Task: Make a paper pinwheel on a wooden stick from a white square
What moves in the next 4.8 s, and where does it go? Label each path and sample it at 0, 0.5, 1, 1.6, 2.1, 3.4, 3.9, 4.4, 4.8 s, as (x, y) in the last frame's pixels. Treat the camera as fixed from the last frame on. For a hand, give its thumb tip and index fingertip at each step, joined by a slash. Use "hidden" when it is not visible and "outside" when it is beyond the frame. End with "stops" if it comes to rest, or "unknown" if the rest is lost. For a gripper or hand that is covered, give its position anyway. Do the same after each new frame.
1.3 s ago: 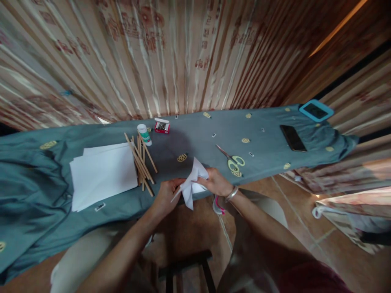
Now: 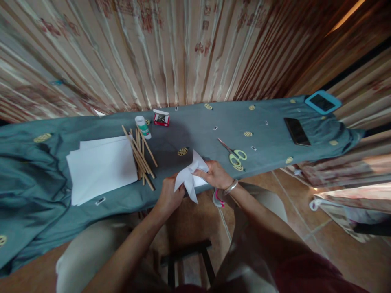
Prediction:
white paper pinwheel: (191, 172) (195, 168) (193, 170) (194, 172) (194, 172) (191, 162) (175, 141) (174, 127) (172, 117)
wooden stick: hidden hidden hidden hidden hidden hidden (168, 183) (170, 171) (177, 163)
left hand: (180, 184)/(186, 187) (182, 178)/(183, 188) (181, 180)/(178, 191) (181, 181)/(177, 192) (181, 182)/(178, 192) (185, 174)/(182, 186) (176, 157)/(177, 163) unknown
right hand: (190, 171)/(200, 176) (195, 169)/(201, 173) (193, 171)/(204, 174) (193, 171)/(208, 174) (193, 171)/(208, 175) (196, 160)/(194, 151) (211, 137)/(206, 139) (168, 183)/(168, 184) (171, 173)/(174, 178)

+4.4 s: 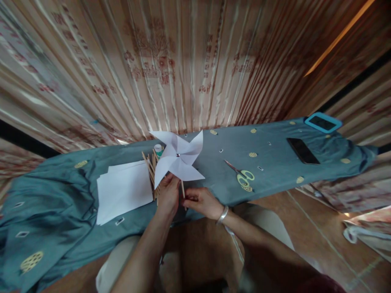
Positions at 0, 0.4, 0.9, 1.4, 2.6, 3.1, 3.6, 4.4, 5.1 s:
white paper pinwheel: (187, 153) (186, 145) (186, 145) (207, 160) (205, 158) (201, 157) (195, 154) stops
wooden stick: (183, 192) (190, 184) (189, 187) (200, 204) (200, 203) (197, 200) (194, 201) (196, 205) (196, 206)
right hand: (182, 203)/(182, 205) (185, 193)/(187, 199) (200, 181)/(199, 190) (236, 165)/(229, 142) (223, 181)/(207, 179) (238, 167)/(230, 151) (228, 177)/(218, 180) (222, 187)/(213, 192) (216, 185)/(211, 186)

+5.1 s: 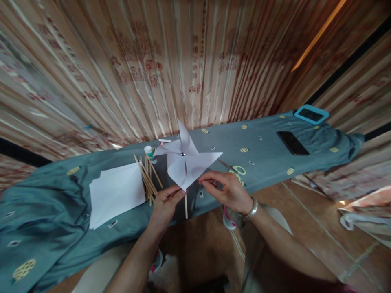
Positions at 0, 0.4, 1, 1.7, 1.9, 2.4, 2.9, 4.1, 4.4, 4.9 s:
white paper pinwheel: (183, 154) (182, 154) (182, 168) (181, 175) (184, 175) (184, 176) stops
wooden stick: (186, 203) (188, 205) (181, 211) (188, 210) stops
left hand: (188, 190)/(188, 188) (191, 191)/(190, 189) (183, 189)/(184, 179) (177, 176)/(180, 174) (181, 175)/(182, 175) (184, 175)/(184, 175) (184, 175)/(185, 176) (190, 179)/(186, 174) (187, 177)/(185, 174) (186, 177)/(186, 177)
right hand: (204, 181)/(199, 183) (198, 182)/(193, 172) (196, 181)/(192, 182) (194, 181)/(196, 186) stops

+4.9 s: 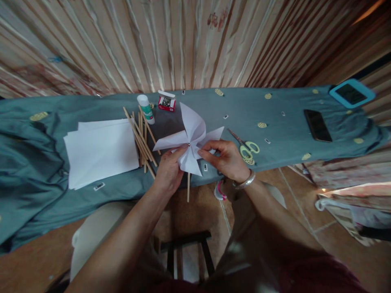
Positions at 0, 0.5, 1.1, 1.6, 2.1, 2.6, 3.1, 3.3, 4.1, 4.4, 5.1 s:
left hand: (192, 144)/(190, 144) (189, 144)/(189, 145) (194, 145)/(193, 145) (197, 146)/(194, 142) (195, 144)/(193, 143) (197, 145)/(194, 145) (199, 147)/(196, 146) (198, 147)/(196, 145) (200, 147)/(196, 140) (199, 148)/(196, 139) (198, 148)/(196, 146)
right hand: (199, 152)/(202, 158) (201, 150)/(203, 158) (199, 148)/(199, 151) (199, 148)/(198, 148) (198, 150)/(199, 154) stops

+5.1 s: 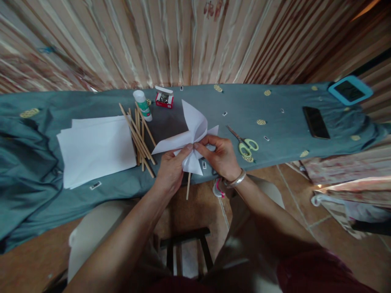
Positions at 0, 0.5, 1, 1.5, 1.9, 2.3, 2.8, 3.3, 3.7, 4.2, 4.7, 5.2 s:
white paper pinwheel: (192, 145) (191, 143) (190, 142) (188, 143) (181, 139) (182, 138) (182, 138) (183, 139) (187, 138) (182, 138) stops
wooden stick: (188, 186) (188, 185) (189, 184) (189, 184) (187, 183) (186, 182) (186, 183) (186, 185) (187, 186) (178, 185) (175, 184) (172, 185)
left hand: (197, 145)/(194, 144) (195, 144)/(193, 141) (195, 144)/(192, 138) (196, 148)/(189, 139) (190, 143)/(184, 132) (188, 143)/(186, 135) (187, 143)/(185, 141) (189, 144)/(184, 140) (174, 142)/(178, 139) (186, 146)/(182, 142) (189, 147)/(181, 146) (188, 147)/(179, 146)
right hand: (194, 144)/(197, 152) (193, 145)/(195, 151) (193, 144)/(195, 151) (193, 145)/(194, 150) (200, 145)/(201, 134) (185, 142)/(187, 143) (186, 141)/(187, 142) (186, 142)/(187, 144) (189, 140)/(191, 143) (184, 141)/(185, 143) stops

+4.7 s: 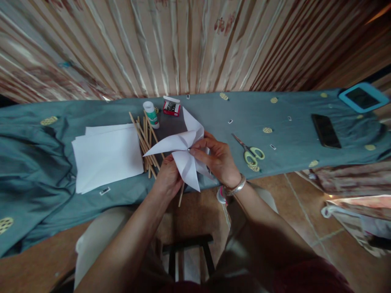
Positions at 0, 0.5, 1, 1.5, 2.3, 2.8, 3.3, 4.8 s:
left hand: (196, 157)/(187, 155) (195, 157)/(186, 155) (196, 158)/(188, 156) (196, 157)/(189, 155) (187, 158)/(183, 151) (175, 160)/(176, 142) (185, 166)/(189, 159) (190, 169)/(190, 160)
right hand: (190, 151)/(192, 152) (189, 152)/(192, 153) (190, 151)/(193, 155) (188, 152)/(192, 155) (194, 147)/(196, 150) (220, 148)/(217, 149) (214, 165)/(208, 157) (198, 157)/(195, 157)

